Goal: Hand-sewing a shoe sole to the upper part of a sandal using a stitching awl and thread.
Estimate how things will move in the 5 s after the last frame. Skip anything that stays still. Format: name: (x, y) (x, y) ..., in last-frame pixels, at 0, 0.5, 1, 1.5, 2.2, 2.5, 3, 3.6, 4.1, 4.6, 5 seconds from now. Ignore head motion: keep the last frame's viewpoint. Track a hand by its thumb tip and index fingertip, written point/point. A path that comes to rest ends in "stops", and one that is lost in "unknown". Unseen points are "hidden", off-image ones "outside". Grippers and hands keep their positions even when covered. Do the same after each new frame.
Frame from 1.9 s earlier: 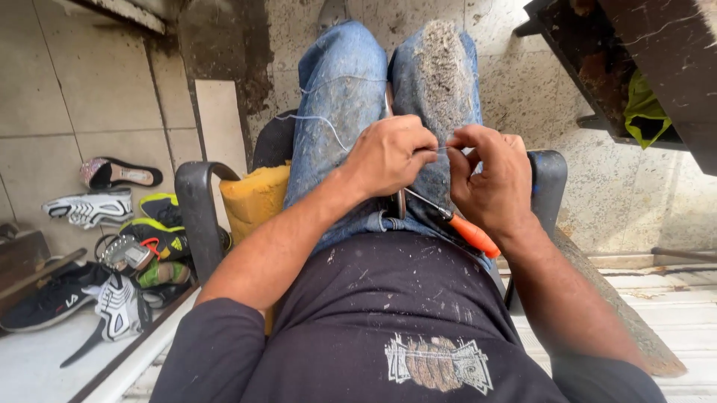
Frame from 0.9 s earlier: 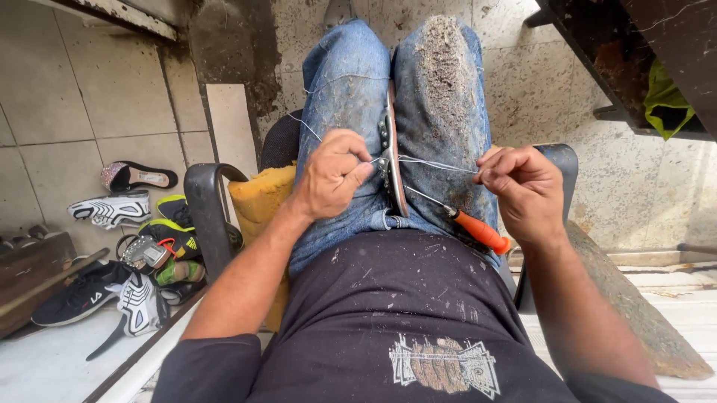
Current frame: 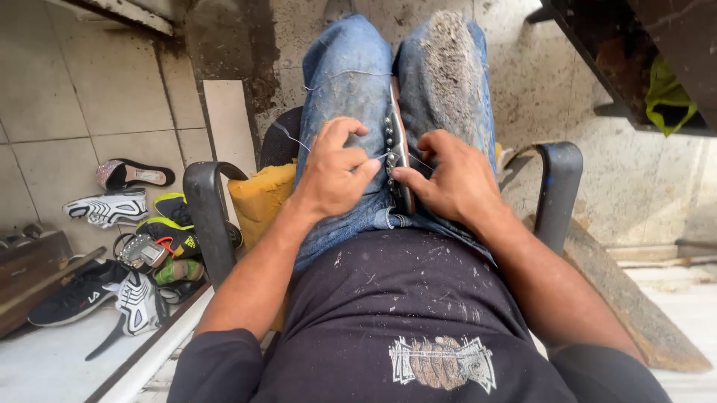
silver studded sandal: (398, 148) (391, 151) (399, 143) (401, 137) (406, 136) (410, 137) (422, 133) (422, 133) (422, 131) (413, 134) (414, 134)
orange-handled stitching awl: (467, 221) (467, 221) (467, 221) (477, 220) (449, 199) (456, 202) (475, 209) (471, 209) (467, 202) (461, 191) (462, 189)
white sewing thread: (381, 157) (365, 183) (362, 121) stops
left hand: (378, 164)/(364, 173) (347, 173)/(337, 205) (331, 146)/(293, 101) (390, 173)/(383, 128) (400, 185)/(392, 132) (403, 189)/(400, 138) (418, 185)/(425, 131) (414, 185)/(424, 129) (410, 180)/(423, 131) stops
right hand: (397, 173)/(424, 149) (391, 183)/(406, 170) (481, 173)/(508, 154) (480, 237)/(478, 218) (455, 216)/(451, 186) (462, 219)/(454, 191) (482, 228)/(475, 201) (474, 225)/(471, 199) (472, 216)/(466, 193) (466, 208)/(459, 188) (465, 207)/(458, 186)

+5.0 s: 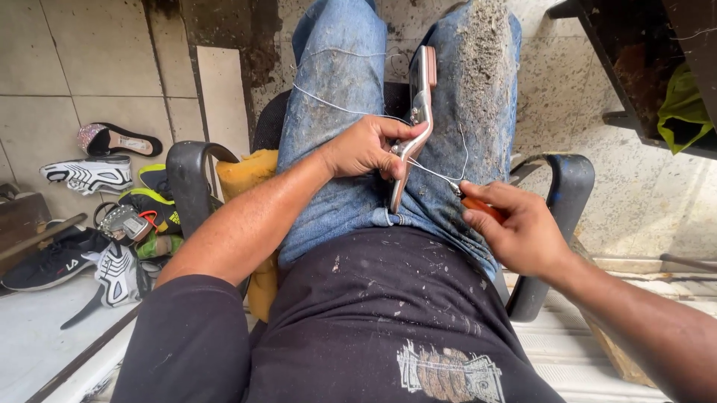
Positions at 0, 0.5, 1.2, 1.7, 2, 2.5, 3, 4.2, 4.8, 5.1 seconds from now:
silver studded sandal: (418, 129) (416, 131) (416, 130) (418, 128) (423, 130) (427, 144) (427, 145) (427, 150) (417, 162) (410, 172)
orange-handled stitching awl: (464, 196) (461, 191) (463, 193) (463, 189) (460, 167) (473, 170) (478, 177) hidden (507, 209) (572, 221)
white sewing thread: (370, 114) (370, 114) (370, 114) (370, 114) (370, 114) (370, 114) (386, 158) (362, 162) (353, 157) (452, 185)
left hand: (406, 172)/(424, 124) (404, 176)/(422, 129) (404, 175)/(420, 129) (417, 182)/(429, 124) (417, 167)/(408, 118) (418, 181)/(422, 117) (346, 141)/(349, 145) (436, 169)/(443, 161) (413, 179)/(415, 172) (429, 215)/(419, 160)
right hand: (465, 214)/(460, 191) (467, 211)/(456, 188) (462, 210)/(456, 188) (455, 205)/(456, 182) (449, 161)/(448, 158) (463, 156)/(466, 161) (457, 171)/(466, 179) (459, 168)/(465, 176) (446, 180)/(465, 189) (492, 182)/(528, 210)

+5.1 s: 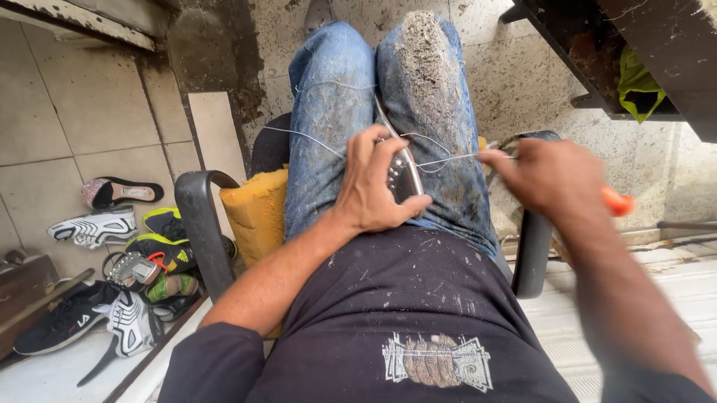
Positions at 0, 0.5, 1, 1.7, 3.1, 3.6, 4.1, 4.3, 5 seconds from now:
silver studded sandal: (400, 162) (402, 154) (402, 154) (395, 154) stops
orange-handled stitching awl: (549, 179) (528, 222) (491, 197) (485, 215) (494, 175) (498, 182) (486, 146) (472, 140) (487, 209)
white sewing thread: (437, 161) (422, 160) (440, 159) (427, 172) (415, 145) (444, 137) (409, 123) (424, 131) (318, 153)
left hand: (424, 199)/(406, 152) (357, 168)/(352, 140) (428, 166)/(424, 133) (409, 170)/(413, 116) (414, 190)/(389, 133) (427, 125)/(421, 108) (427, 64)/(438, 75) (458, 80)/(449, 66) (194, 150)/(181, 139)
right hand: (474, 159)/(512, 180) (491, 193)/(500, 166) (464, 166)/(472, 150) (463, 211)/(468, 198) (437, 171)/(429, 141) (473, 137)/(467, 144) (444, 126)/(425, 102) (447, 145)/(445, 140) (477, 179)/(476, 187)

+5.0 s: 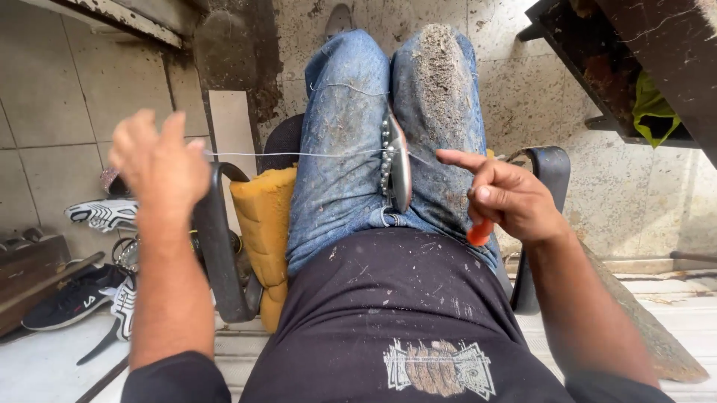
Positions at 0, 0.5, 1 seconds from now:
silver studded sandal: (395, 157) (392, 157) (384, 167)
white sewing thread: (325, 154) (373, 155) (360, 192)
left hand: (207, 143)/(195, 131) (364, 152)/(361, 173) (337, 189)/(329, 220)
right hand: (476, 188)/(474, 196) (388, 172)/(415, 186) (383, 193)/(408, 195)

